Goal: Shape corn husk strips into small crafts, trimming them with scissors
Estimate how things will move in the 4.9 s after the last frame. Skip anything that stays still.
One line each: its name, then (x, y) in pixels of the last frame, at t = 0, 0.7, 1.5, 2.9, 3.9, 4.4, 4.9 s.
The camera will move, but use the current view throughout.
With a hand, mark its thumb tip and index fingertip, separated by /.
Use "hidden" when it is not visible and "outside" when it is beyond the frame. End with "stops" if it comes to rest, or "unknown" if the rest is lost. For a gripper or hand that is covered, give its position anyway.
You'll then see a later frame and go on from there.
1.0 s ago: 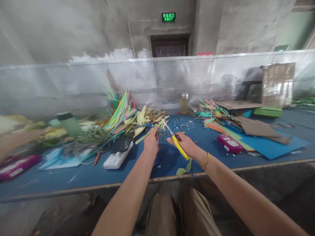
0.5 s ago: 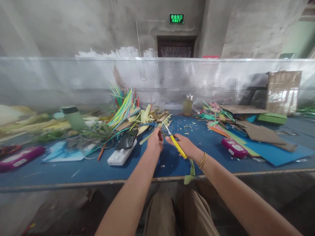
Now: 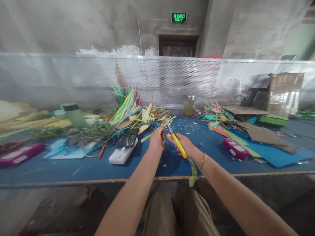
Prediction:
yellow-handled scissors: (176, 140) (177, 141) (191, 138) (195, 128) (192, 140) stops
small corn husk craft piece: (161, 128) (162, 128) (165, 125) (185, 125) (174, 125) stops
long green corn husk strip: (193, 173) (195, 176) (199, 180) (198, 170) (222, 199) hidden hidden
left hand: (163, 126)/(161, 130) (165, 127)/(162, 130) (170, 127)/(168, 128) (176, 130)/(176, 131) (171, 130)/(170, 131) stops
right hand: (168, 138)/(173, 143) (169, 137)/(173, 142) (183, 137)/(183, 141) (188, 130)/(189, 126) (187, 144)/(187, 146) (184, 145)/(184, 145) (185, 144)/(187, 146)

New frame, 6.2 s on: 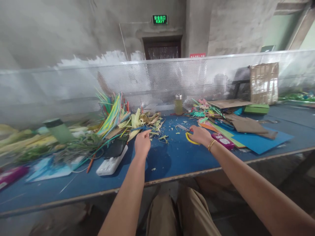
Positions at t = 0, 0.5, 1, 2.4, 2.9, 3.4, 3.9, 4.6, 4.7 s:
small corn husk craft piece: (163, 138) (164, 138) (162, 130) (163, 128) (165, 129) (164, 130) (166, 125) (163, 127) (163, 126)
left hand: (151, 134)/(152, 131) (161, 139)/(158, 141) (160, 132)/(160, 133) (166, 130)/(163, 127) (165, 128)/(164, 128) (164, 129)/(161, 128) (167, 129)/(165, 131) (167, 132)/(163, 132) (166, 132)/(163, 132)
right hand: (188, 134)/(191, 131) (187, 134)/(192, 133) (165, 127)/(166, 128) (165, 127)/(167, 128) (165, 126)/(168, 127) (164, 128)/(166, 127) (165, 127)/(168, 127) (164, 131)/(166, 131) (164, 132)/(166, 131)

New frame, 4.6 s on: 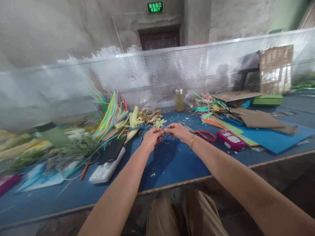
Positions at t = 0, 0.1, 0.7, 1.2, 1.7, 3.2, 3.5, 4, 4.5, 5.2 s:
small corn husk craft piece: (162, 126) (162, 125) (162, 126) (162, 125) (163, 126) (163, 129) (162, 127) (162, 128) (168, 119) (163, 125)
left hand: (167, 132)/(163, 131) (166, 132)/(163, 131) (166, 132)/(162, 132) (166, 132)/(163, 131) (166, 131)/(163, 131) (165, 131)/(163, 132) (167, 130)/(163, 133) (169, 134)/(164, 136) (162, 127)/(162, 133) (167, 133)/(165, 135)
right hand: (164, 131)/(166, 131) (164, 131)/(166, 131) (165, 132)/(166, 133) (166, 132)/(166, 134) (166, 130)/(166, 132) (166, 131)/(168, 133) (165, 132)/(166, 134) (162, 130)/(165, 131) (168, 123)/(171, 124) (164, 130)/(166, 129)

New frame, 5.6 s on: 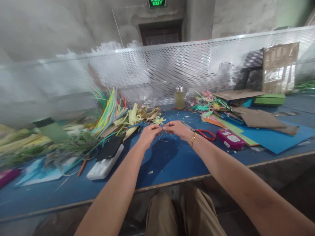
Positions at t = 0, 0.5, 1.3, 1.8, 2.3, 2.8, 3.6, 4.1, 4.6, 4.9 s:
left hand: (163, 130)/(162, 131) (164, 129)/(162, 130) (165, 130)/(162, 132) (164, 131)/(162, 134) (164, 131)/(162, 133) (164, 131)/(160, 133) (163, 131)/(162, 130) (160, 133)/(158, 133) (160, 123)/(160, 127) (164, 128)/(160, 130)

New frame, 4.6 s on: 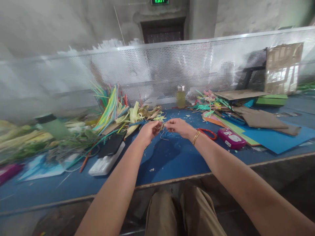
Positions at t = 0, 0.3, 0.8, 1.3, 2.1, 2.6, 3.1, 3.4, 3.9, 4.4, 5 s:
small corn husk craft piece: (161, 121) (161, 121) (161, 123) (162, 123) (161, 123) (162, 123) (169, 116) (167, 118) (161, 124) stops
left hand: (161, 121)/(161, 125) (165, 127)/(161, 129) (165, 128)/(162, 132) (165, 130)/(163, 131) (164, 129)/(163, 129) (165, 132)/(165, 132) (166, 140)/(165, 141) (158, 121)/(160, 127) (164, 125)/(161, 127) (162, 125)/(159, 126) (164, 129)/(162, 129)
right hand: (164, 126)/(166, 128) (163, 127)/(165, 129) (164, 129)/(166, 131) (164, 129)/(165, 130) (164, 128)/(166, 130) (162, 127)/(164, 127) (166, 119)/(170, 123) (165, 121)/(168, 124) (163, 125)/(166, 127) (164, 126)/(166, 129) (164, 128)/(167, 130)

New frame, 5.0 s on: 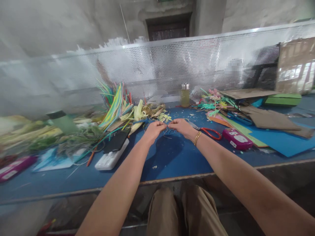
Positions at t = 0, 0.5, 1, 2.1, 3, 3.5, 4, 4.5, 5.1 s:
small corn husk craft piece: (166, 121) (165, 120) (166, 122) (167, 122) (167, 122) (161, 121) (165, 119) (175, 113) (172, 116)
left hand: (168, 127)/(166, 128) (167, 126)/(165, 128) (168, 128)/(166, 130) (170, 127)/(165, 128) (169, 127)/(164, 128) (161, 121)/(157, 123) (170, 126)/(166, 126) (170, 136)/(169, 136) (175, 130)/(174, 132)
right hand: (168, 127)/(170, 128) (168, 125)/(171, 127) (168, 129)/(171, 130) (169, 128)/(171, 128) (169, 129)/(171, 126) (168, 134)/(170, 130) (167, 122)/(167, 124) (174, 115)/(175, 116) (170, 119)/(172, 120)

